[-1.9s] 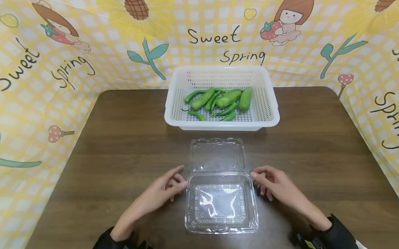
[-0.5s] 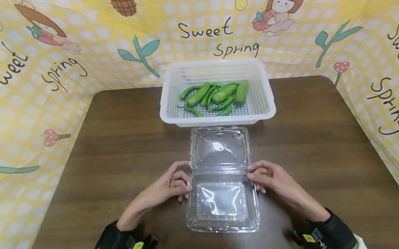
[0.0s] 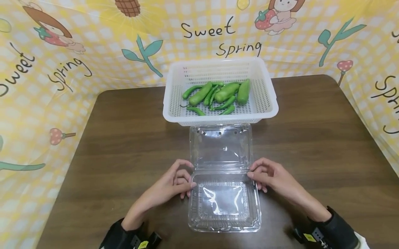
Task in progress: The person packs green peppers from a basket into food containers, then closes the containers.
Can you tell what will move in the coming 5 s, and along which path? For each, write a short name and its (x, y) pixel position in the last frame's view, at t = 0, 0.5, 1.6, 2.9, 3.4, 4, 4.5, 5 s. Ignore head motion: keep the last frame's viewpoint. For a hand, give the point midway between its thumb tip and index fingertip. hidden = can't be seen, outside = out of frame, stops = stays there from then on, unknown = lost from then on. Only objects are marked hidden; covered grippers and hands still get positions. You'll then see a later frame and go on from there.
clear plastic clamshell container: (223, 182) (222, 179) (204, 169) (180, 160) (178, 158) (177, 157) stops
left hand: (188, 175) (189, 171) (174, 161) (152, 154) (150, 153) (150, 151) stops
right hand: (242, 173) (241, 170) (222, 156) (197, 146) (195, 144) (194, 142) (191, 140) (202, 134)

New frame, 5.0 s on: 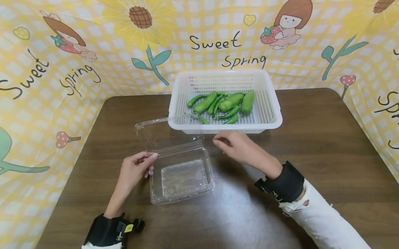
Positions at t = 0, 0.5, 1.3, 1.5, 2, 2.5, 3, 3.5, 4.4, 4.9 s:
pair of slender green peppers: (231, 116) (231, 116) (231, 116) (231, 116) (231, 116) (223, 119) (222, 120) (223, 117) (224, 111) (226, 111)
right hand: (207, 142) (224, 115) (224, 108) (224, 112) (221, 120) (219, 119) (220, 120) (222, 120) (221, 114) (224, 113)

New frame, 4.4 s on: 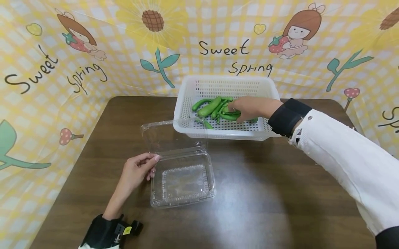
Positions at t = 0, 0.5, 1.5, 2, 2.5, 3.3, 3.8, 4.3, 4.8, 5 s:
pair of slender green peppers: (232, 116) (234, 116) (234, 126) (228, 141) (214, 155) (182, 177) (177, 185) (177, 188) (177, 191) (176, 192)
right hand: (227, 119) (230, 118) (231, 127) (227, 142) (215, 157) (186, 176) (177, 182) (178, 185) (180, 190) (179, 190)

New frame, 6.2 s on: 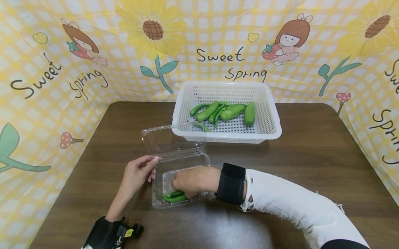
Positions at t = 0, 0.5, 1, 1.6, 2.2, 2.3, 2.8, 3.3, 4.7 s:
right hand: (181, 191) (181, 192) (180, 191) (177, 178) (206, 147) (209, 139) (213, 112) (211, 105) (207, 115)

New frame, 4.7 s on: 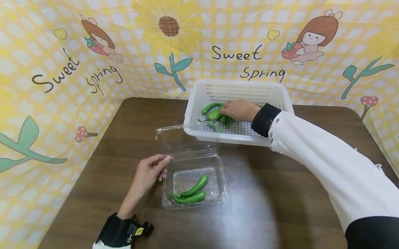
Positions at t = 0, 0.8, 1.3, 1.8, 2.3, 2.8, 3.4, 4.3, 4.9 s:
handful of green peppers: (226, 120) (224, 120) (225, 121) (225, 120) (227, 118) (230, 117) (234, 116) stops
right hand: (219, 114) (216, 116) (217, 117) (219, 114) (220, 111) (226, 111) (230, 113) (228, 112) (228, 116)

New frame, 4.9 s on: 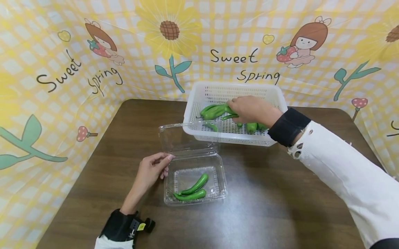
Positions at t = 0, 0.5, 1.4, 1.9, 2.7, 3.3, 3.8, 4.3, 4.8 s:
handful of green peppers: (232, 113) (234, 115) (232, 125) (223, 139) (200, 160) (190, 173) (187, 176) stops
right hand: (226, 116) (228, 117) (227, 129) (218, 143) (197, 162) (187, 173) stops

